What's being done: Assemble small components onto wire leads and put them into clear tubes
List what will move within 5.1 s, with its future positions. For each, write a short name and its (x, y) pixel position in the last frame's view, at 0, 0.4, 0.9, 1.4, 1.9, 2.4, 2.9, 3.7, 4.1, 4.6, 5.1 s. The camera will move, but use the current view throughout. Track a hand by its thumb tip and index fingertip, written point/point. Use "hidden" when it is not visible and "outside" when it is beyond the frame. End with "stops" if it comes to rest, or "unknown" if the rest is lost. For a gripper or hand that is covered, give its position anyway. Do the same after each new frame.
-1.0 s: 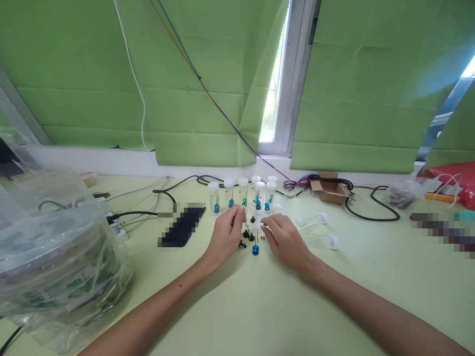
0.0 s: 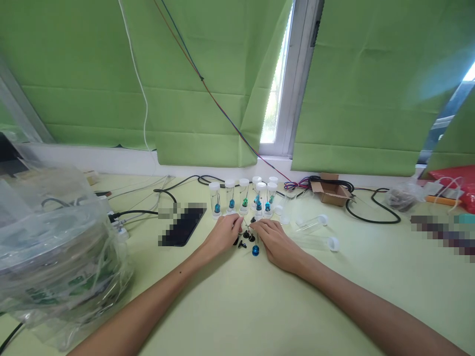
left hand: (244, 217)/(242, 231) (245, 217)/(242, 233) (245, 218)/(242, 232) (240, 217)/(239, 230) (239, 217)/(238, 231) (238, 216)/(237, 229) (236, 213)/(236, 226) (238, 208)/(239, 221) (264, 240)/(266, 247) (269, 246)/(270, 254) (266, 236)/(261, 251)
right hand: (269, 242)/(249, 230) (263, 239)/(247, 232) (249, 238)/(241, 235) (242, 235)/(240, 235) (243, 233)/(241, 236) (239, 232)/(239, 235) (243, 227)/(243, 232) (275, 225)/(273, 218) (268, 231)/(265, 225) (276, 227)/(274, 228) (282, 230)/(281, 228)

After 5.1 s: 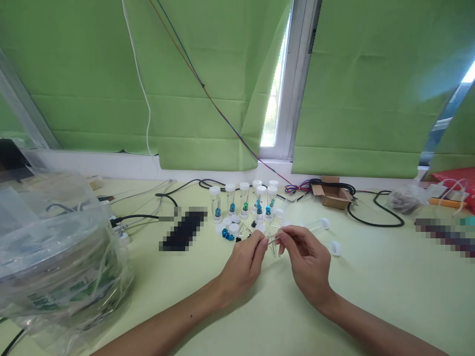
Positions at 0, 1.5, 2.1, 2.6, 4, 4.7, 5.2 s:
small component with thin bare leads: (272, 241) (271, 244) (269, 243) (267, 242) (266, 243) (266, 241) (261, 244)
left hand: (266, 241)/(262, 256) (265, 231)/(267, 253) (261, 229)/(262, 249) (259, 228)/(258, 249) (259, 229)/(257, 250) (258, 228)/(255, 249) (257, 225)/(254, 249)
right hand: (282, 234)/(281, 232) (281, 237)/(281, 234) (280, 246)/(277, 243) (281, 247)/(276, 245) (278, 248)/(273, 241) (277, 244)/(274, 242) (269, 251)/(267, 260)

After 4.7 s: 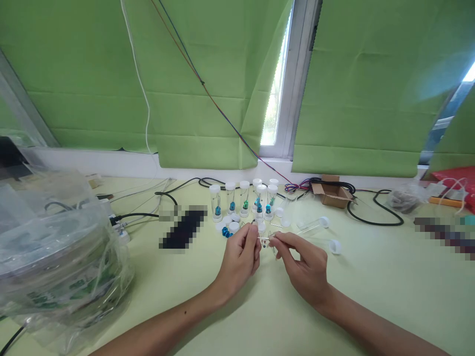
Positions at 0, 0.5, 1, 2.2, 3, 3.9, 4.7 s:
blue component with wire leads: hidden hidden hidden hidden (252, 252) (251, 234) (258, 231)
small component with thin bare leads: (266, 239) (262, 243) (263, 245) (266, 240) (275, 231) (267, 233) (265, 238)
left hand: (258, 227)/(255, 248) (257, 223)/(254, 247) (260, 225)/(256, 251) (260, 224)/(253, 249) (252, 258)/(255, 249) (257, 237)/(250, 237) (264, 237)/(263, 234)
right hand: (277, 243)/(274, 241) (269, 250)/(267, 258) (266, 249)/(265, 262) (269, 249)/(269, 264) (276, 231)/(276, 245) (269, 239)/(270, 252) (266, 242)/(272, 257)

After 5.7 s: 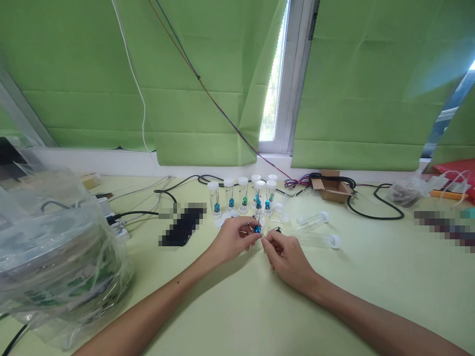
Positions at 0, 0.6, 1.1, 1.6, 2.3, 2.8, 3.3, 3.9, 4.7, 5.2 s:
right hand: (264, 241)/(270, 255) (264, 239)/(273, 254) (263, 236)/(272, 251) (264, 233)/(271, 247) (266, 230)/(267, 241) (267, 227)/(269, 237) (268, 228)/(273, 240) (268, 226)/(270, 236) (272, 230)/(270, 239) (270, 225)/(271, 236)

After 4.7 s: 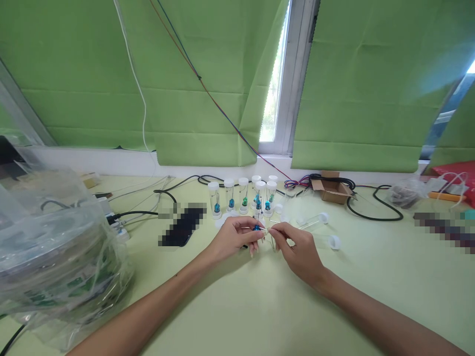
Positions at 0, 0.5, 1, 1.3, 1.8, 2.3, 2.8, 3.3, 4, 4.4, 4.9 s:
right hand: (273, 230)/(270, 239) (271, 225)/(272, 236) (272, 222)/(272, 234) (272, 225)/(271, 227) (274, 226)/(273, 235) (275, 221)/(273, 232) (274, 225)/(275, 224) (274, 224)/(275, 231) (273, 224)/(272, 230) (272, 231)/(271, 229) (276, 225)/(272, 235)

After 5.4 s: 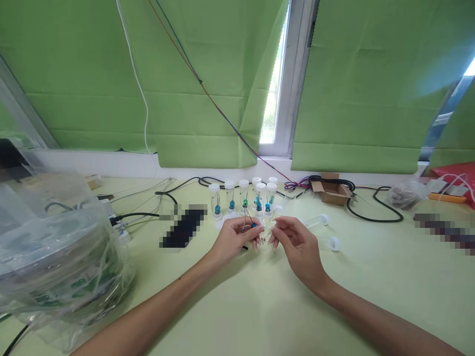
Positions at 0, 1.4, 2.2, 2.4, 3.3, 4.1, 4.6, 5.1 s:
right hand: (276, 229)/(275, 223) (275, 235)/(269, 234) (274, 223)/(274, 234) (275, 226)/(274, 231) (273, 228)/(272, 234) (272, 231)/(265, 227) (276, 225)/(271, 237) (275, 224)/(273, 232)

